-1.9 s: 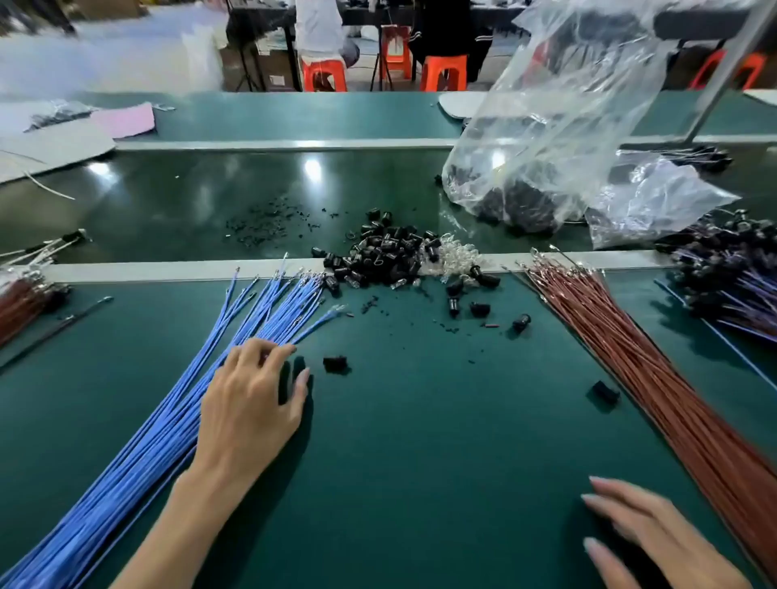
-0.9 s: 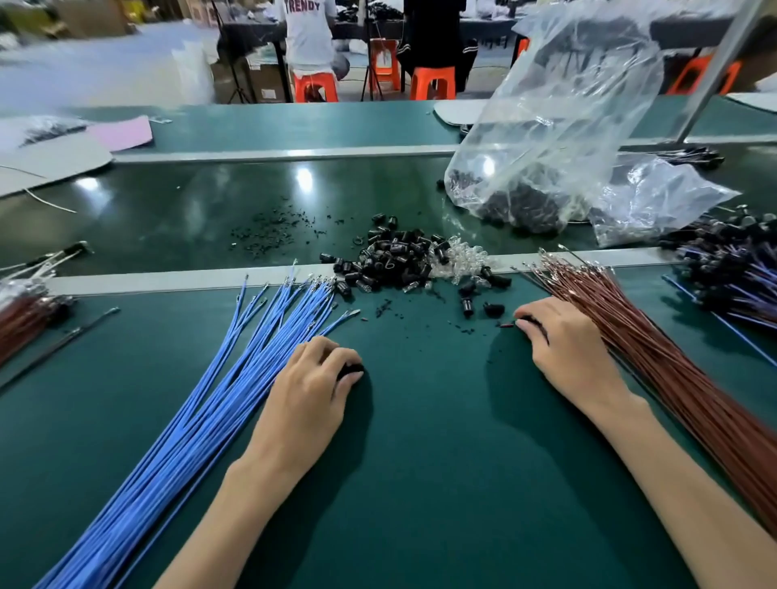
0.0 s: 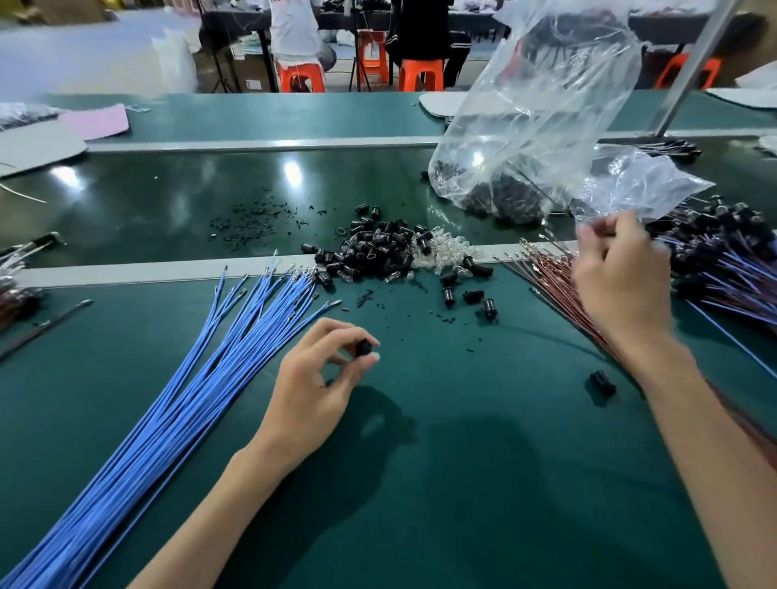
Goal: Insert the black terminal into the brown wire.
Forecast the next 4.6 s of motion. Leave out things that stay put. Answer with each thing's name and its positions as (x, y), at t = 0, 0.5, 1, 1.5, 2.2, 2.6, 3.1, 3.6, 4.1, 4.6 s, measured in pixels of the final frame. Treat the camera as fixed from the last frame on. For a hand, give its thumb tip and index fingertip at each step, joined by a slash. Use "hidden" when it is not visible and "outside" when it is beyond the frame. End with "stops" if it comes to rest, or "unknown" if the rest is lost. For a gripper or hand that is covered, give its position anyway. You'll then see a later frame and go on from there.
black plastic terminal: (362, 347) (349, 375) (376, 431) (347, 338) (365, 359) (365, 348) (379, 359) (388, 370) stops
brown wire: (589, 237) (488, 258) (513, 289) (457, 317) (495, 305) (505, 302) (491, 305) (495, 307) (492, 307) (500, 303)
left hand: (375, 358)/(380, 347) (363, 363)/(386, 363) (388, 437)/(401, 435) (362, 343)/(369, 336) (378, 370)/(380, 349) (367, 359)/(363, 340) (381, 372)/(379, 346) (391, 376)/(400, 358) (386, 366)/(395, 359) (391, 371)/(398, 356)
right hand: (579, 226)/(581, 232) (509, 222)/(503, 216) (548, 253)/(544, 248) (434, 324)/(418, 353) (450, 314)/(458, 314) (460, 308)/(469, 307) (456, 308)/(470, 308) (424, 329)/(436, 328) (432, 325)/(446, 319) (409, 345)/(421, 340)

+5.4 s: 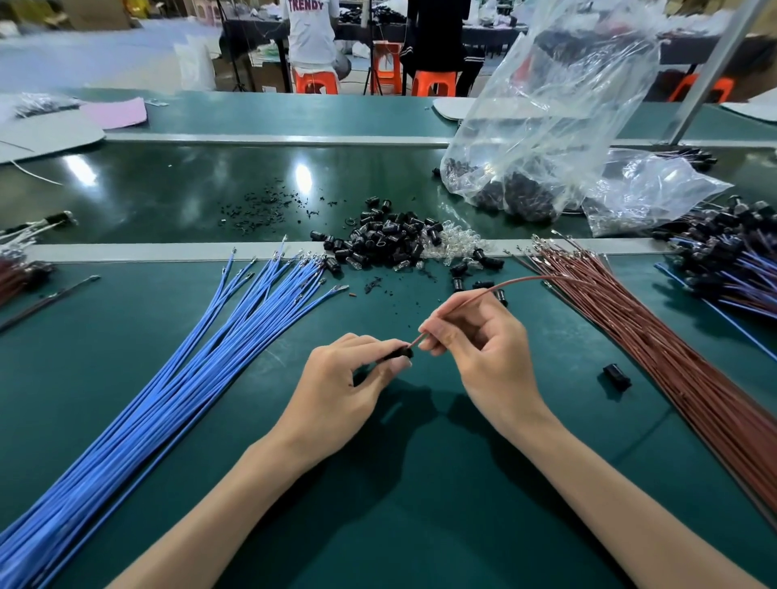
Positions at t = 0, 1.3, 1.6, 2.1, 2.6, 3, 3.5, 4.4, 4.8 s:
brown wire: (516, 281) (530, 348) (524, 303) (523, 306) (518, 291) (518, 305) (516, 294) (512, 330) (463, 323)
left hand: (403, 360)/(412, 348) (392, 357)/(406, 350) (404, 359)/(409, 347) (403, 358)/(410, 349) (400, 360)/(405, 348) (403, 357)/(412, 345) (407, 360)/(413, 347) (396, 354)/(399, 347) (389, 354)/(389, 347)
right hand: (425, 319)/(436, 319) (404, 348)/(419, 345) (413, 332)/(430, 330) (411, 332)/(426, 329) (402, 348)/(408, 356) (397, 342)/(405, 346) (404, 335)/(408, 342) stops

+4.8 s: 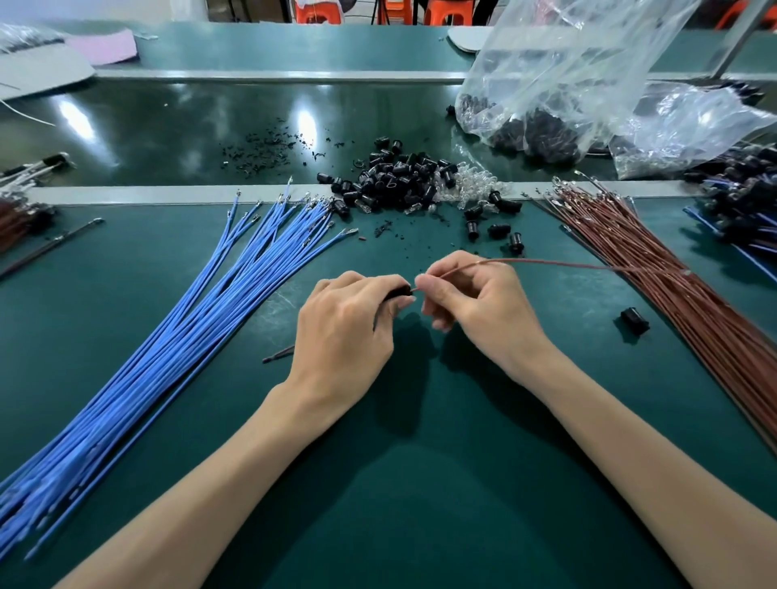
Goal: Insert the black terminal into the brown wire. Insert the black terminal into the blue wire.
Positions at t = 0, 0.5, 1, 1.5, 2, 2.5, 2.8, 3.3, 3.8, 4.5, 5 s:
black plastic terminal: (399, 291) (385, 284) (312, 248) (315, 250) (347, 249) (385, 276) (407, 301) (373, 271) (390, 280) (397, 286) (401, 287)
brown wire: (480, 262) (405, 272) (263, 360) (262, 361) (254, 352) (265, 358) (282, 354) (268, 360) (267, 367) (274, 358) (274, 360)
blue wire: hidden hidden hidden hidden (265, 321) (485, 214) (525, 238) (549, 217) (548, 224) (555, 226) (566, 229)
left hand: (401, 294)/(401, 288) (393, 285)/(393, 277) (318, 243)/(318, 241) (324, 238)/(323, 240) (355, 249)/(350, 240) (391, 276)/(399, 273) (416, 306)/(419, 300) (386, 271)/(387, 270) (400, 288)/(399, 276) (405, 294)/(411, 288) (403, 289)/(412, 288)
right hand: (419, 271)/(425, 283) (466, 232)/(464, 245) (322, 268)/(314, 251) (320, 252)/(320, 245) (412, 220)/(410, 218) (571, 190)/(585, 189) (451, 231)/(434, 270) (513, 211)/(504, 231) (447, 248)/(465, 244) (436, 257)/(454, 252) (440, 256)/(457, 252)

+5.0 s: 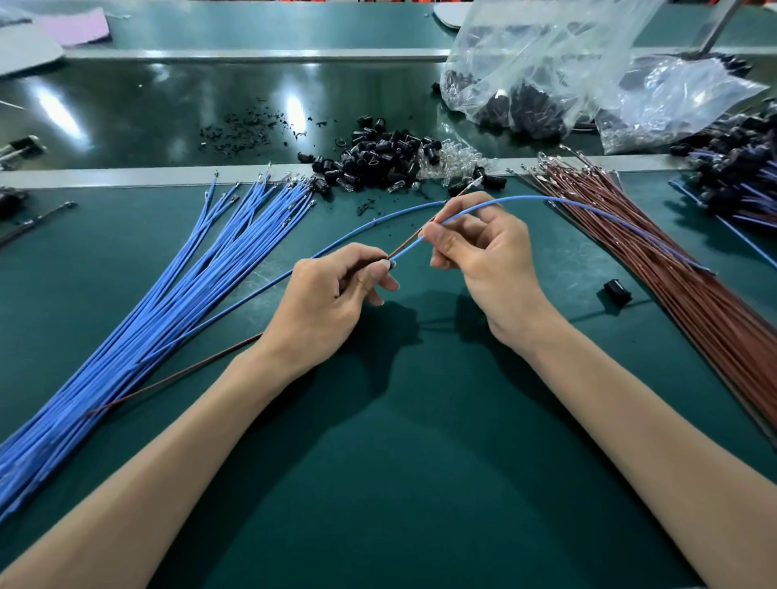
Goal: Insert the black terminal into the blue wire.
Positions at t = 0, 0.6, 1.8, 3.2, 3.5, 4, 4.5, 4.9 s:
blue wire: (546, 198) (547, 204) (549, 215) (548, 218) stops
right hand: (420, 230)/(437, 225) (416, 229)/(428, 227) (410, 235)/(424, 238) (407, 243)/(421, 244) (404, 244)/(417, 243) (406, 244)/(420, 237) (398, 254)/(413, 247) (401, 249)/(413, 245)

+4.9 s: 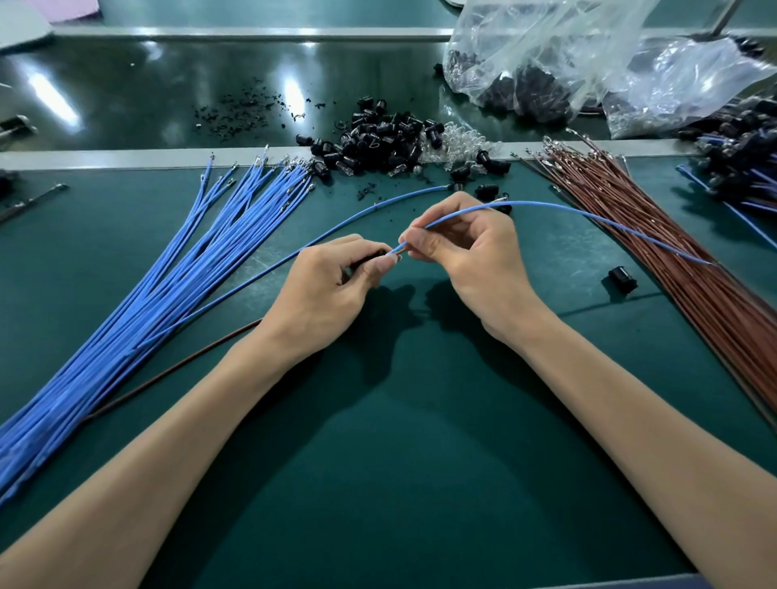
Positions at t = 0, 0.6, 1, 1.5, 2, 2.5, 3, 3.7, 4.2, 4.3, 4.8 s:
black plastic terminal: (378, 255) (392, 243) (394, 249) (394, 260) (399, 265) (398, 268) (402, 270) (390, 260) (391, 256) (389, 254) (379, 271)
brown wire: (251, 325) (246, 326) (248, 325) (250, 323) (204, 350) (211, 348) (252, 345) (243, 357) (179, 383) (169, 385) (471, 218)
blue wire: (552, 205) (547, 191) (545, 191) (548, 198) (550, 200) (547, 205) (550, 203) (544, 221) stops
left hand: (390, 257)/(398, 259) (387, 254)/(384, 250) (392, 263)/(389, 250) (399, 273)/(392, 264) (379, 266)/(388, 271) (378, 269)/(389, 282) (382, 266)/(366, 294) (381, 257)/(372, 283) (386, 239)/(386, 248) (396, 256)/(378, 259) (375, 259)/(366, 285)
right hand: (402, 234)/(416, 229) (406, 229)/(413, 230) (404, 231)/(411, 237) (389, 245)/(392, 251) (394, 249)/(395, 257) (393, 254)/(395, 260) (397, 255)/(401, 266) (397, 252)/(397, 258) (394, 250)/(396, 248) (395, 251)/(395, 248) (384, 271)/(384, 264)

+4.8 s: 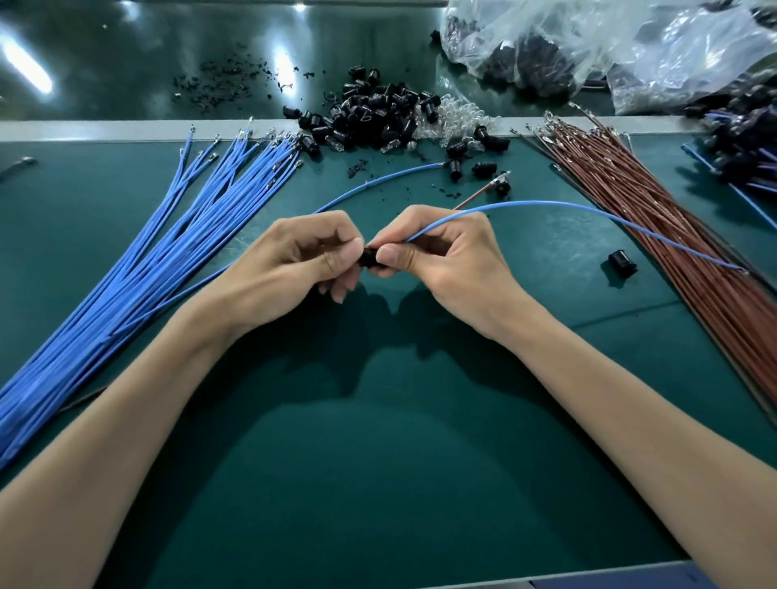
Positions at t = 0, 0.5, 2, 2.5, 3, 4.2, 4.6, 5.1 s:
black plastic terminal: (369, 256) (373, 248) (388, 231) (388, 243) (378, 232) (362, 229) (369, 232) (367, 233)
brown wire: (467, 200) (342, 264) (143, 402) (196, 358) (184, 362) (180, 343) (200, 327) (214, 289)
blue wire: (546, 203) (549, 204) (535, 185) (529, 191) (513, 181) (441, 197) (389, 223) (322, 249)
left hand: (365, 243)/(355, 271) (342, 215)/(335, 163) (386, 245)/(386, 228) (392, 254)/(393, 237) (379, 242)/(374, 219) (361, 241)/(365, 223) stops
right hand: (374, 256)/(375, 249) (376, 244)/(380, 239) (395, 222)/(411, 220) (397, 219)/(407, 223) (429, 186)/(432, 202) (487, 146)/(473, 168) (412, 205)/(411, 201) (435, 180)/(425, 190)

